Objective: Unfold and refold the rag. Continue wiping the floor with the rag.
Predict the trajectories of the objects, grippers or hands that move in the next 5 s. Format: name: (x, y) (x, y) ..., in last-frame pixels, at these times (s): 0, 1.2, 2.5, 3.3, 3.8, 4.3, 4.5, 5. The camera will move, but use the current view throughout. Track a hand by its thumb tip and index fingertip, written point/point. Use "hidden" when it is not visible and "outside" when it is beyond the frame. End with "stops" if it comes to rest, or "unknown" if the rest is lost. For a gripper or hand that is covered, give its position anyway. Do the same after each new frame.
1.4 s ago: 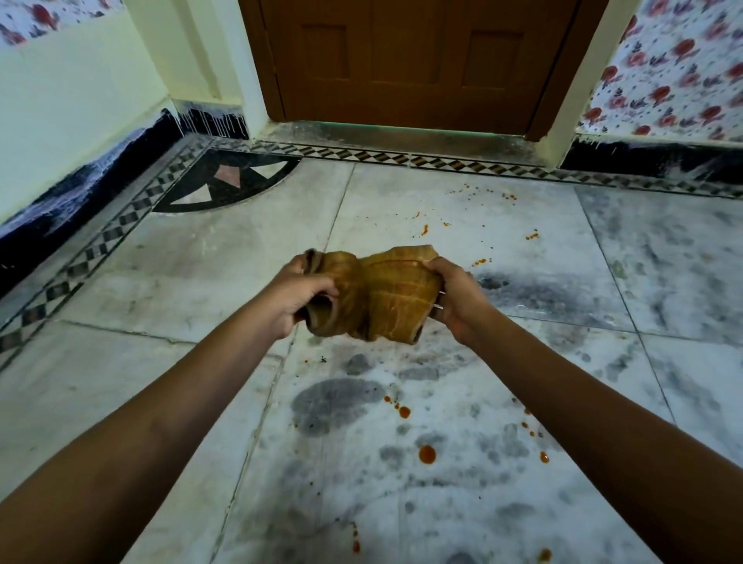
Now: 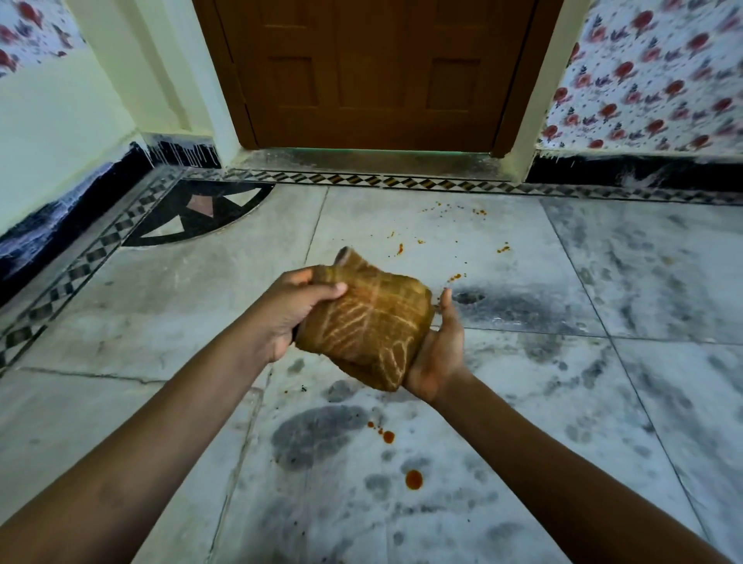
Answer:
mustard-brown rag: (366, 320) (330, 295) (328, 236) (381, 234) (369, 242) (380, 249) (366, 229) (378, 229)
left hand: (352, 290)/(352, 282) (324, 275)/(316, 269) (345, 229)/(336, 219) (402, 234)/(406, 225) (388, 243)/(393, 228) (404, 255)/(399, 235) (390, 225)/(379, 210) (400, 227)/(393, 211)
right hand: (441, 286)/(374, 301) (407, 284)/(412, 279) (398, 257)/(419, 245) (397, 257)/(419, 246) (403, 249)/(423, 235) (469, 271)/(493, 260) stops

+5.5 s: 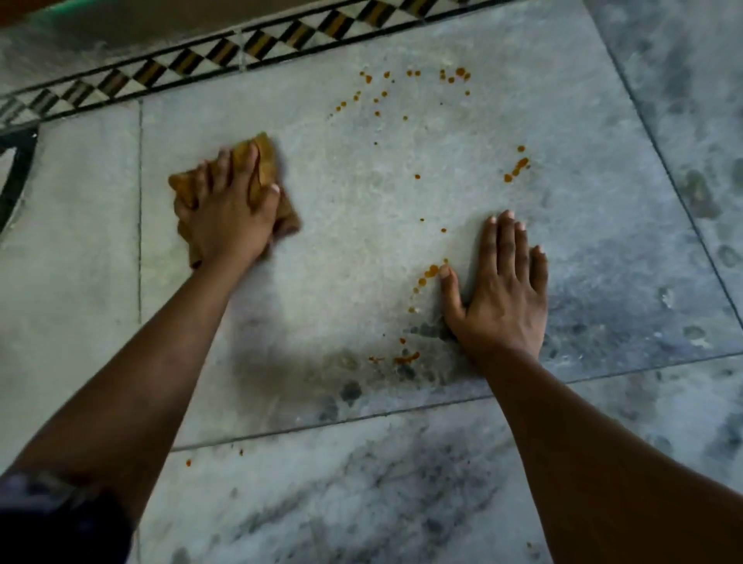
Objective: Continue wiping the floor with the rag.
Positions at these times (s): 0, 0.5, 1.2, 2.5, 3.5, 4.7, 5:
mustard-brown rag: (232, 200) (310, 191) (329, 102) (450, 127) (466, 116) (436, 214) (341, 206)
left hand: (273, 188)/(249, 150) (338, 190)/(334, 146) (366, 80)/(337, 58) (503, 143)/(501, 90) (513, 110)/(516, 73) (485, 222)/(486, 175) (388, 199)/(367, 158)
right hand: (449, 266)/(498, 218) (451, 267)/(496, 219) (453, 268)/(497, 224) (451, 267)/(497, 225) (534, 272)/(582, 216) (527, 273)/(574, 217) (528, 272)/(576, 218)

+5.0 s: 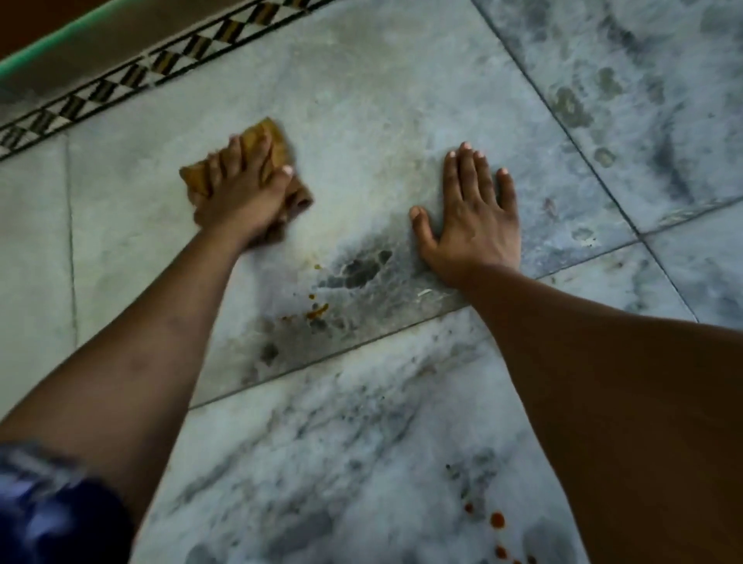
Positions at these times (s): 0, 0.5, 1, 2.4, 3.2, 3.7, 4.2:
mustard-brown rag: (247, 183) (241, 267) (286, 295) (288, 317) (146, 302) (97, 469) outside
left hand: (288, 167)/(265, 134) (286, 264)/(263, 220) (337, 291)/(307, 239) (338, 305)/(311, 256) (194, 280)/(151, 251) (102, 456)/(87, 400) outside/(79, 530)
right hand: (420, 206)/(457, 147) (421, 204)/(458, 147) (481, 205)/(502, 152) (353, 295)/(382, 231) (354, 294)/(383, 229) (330, 359)/(353, 290) (283, 519)/(284, 436)

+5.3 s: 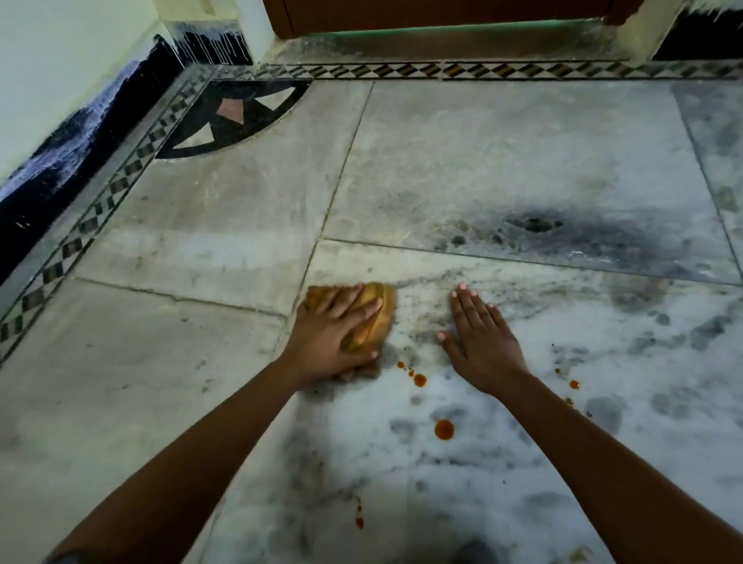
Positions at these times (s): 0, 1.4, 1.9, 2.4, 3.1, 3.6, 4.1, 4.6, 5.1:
mustard-brown rag: (346, 328) (398, 349) (416, 356) (399, 332) (449, 462) (463, 380) (523, 327) (520, 311) (516, 396)
left hand: (380, 349)/(375, 296) (424, 343)/(413, 320) (432, 342)/(417, 337) (421, 326)/(407, 303) (488, 485)/(483, 424) (501, 397)/(492, 354) (556, 333)/(549, 300) (550, 313)/(542, 282) (538, 413)/(547, 377)
right hand: (442, 330)/(454, 286) (478, 365)/(489, 316) (486, 359)/(491, 316) (492, 357)/(502, 317) (497, 352)/(503, 317) (549, 362)/(564, 326) (657, 424)/(680, 384) (658, 422)/(682, 382) (665, 424)/(687, 385)

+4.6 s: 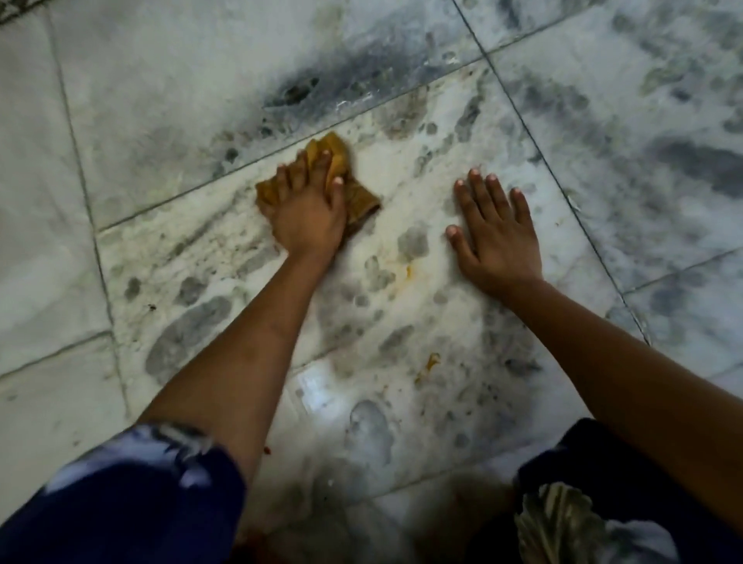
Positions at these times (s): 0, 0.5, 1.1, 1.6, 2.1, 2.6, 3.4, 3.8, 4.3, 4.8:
mustard-brown rag: (317, 194) (342, 273) (355, 301) (430, 224) (360, 275) (230, 346) (272, 438) (234, 432) (192, 427) (162, 444)
left hand: (338, 181)/(322, 154) (363, 277)/(363, 241) (378, 306)/(373, 268) (474, 222)/(456, 182) (397, 264)/(372, 224) (267, 342)/(236, 304) (317, 441)/(292, 386) (281, 432)/(246, 383) (239, 410)/(202, 375) (205, 431)/(171, 395)
right hand: (452, 226)/(462, 179) (458, 224)/(466, 180) (497, 253)/(505, 205) (499, 257)/(502, 209) (422, 258)/(424, 212) (414, 270)/(417, 220) (345, 334)/(342, 282) (344, 338)/(342, 284) (344, 344)/(342, 283) (380, 338)/(378, 274)

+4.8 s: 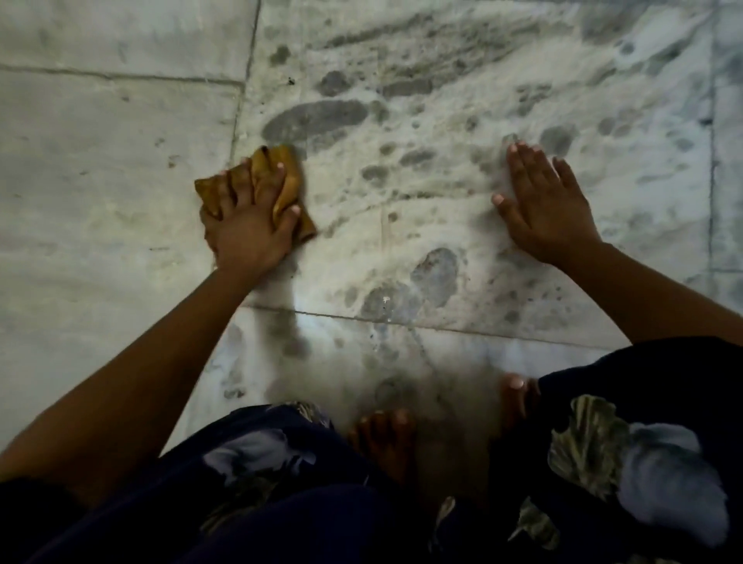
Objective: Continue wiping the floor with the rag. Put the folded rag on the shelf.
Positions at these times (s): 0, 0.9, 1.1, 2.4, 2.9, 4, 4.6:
mustard-brown rag: (255, 200) (489, 281) (442, 223) (471, 225) (520, 269) (450, 208) (429, 168)
left hand: (297, 208)/(276, 167) (513, 312)/(533, 276) (469, 243)/(477, 205) (497, 245)/(502, 202) (538, 296)/(558, 258) (457, 204)/(454, 174) (391, 113)/(454, 127)
right hand: (497, 195)/(514, 149) (619, 240)/(636, 202) (620, 242)/(640, 203) (642, 245)/(666, 203) (643, 246)/(666, 204) (643, 233)/(650, 191) (627, 134)/(642, 71)

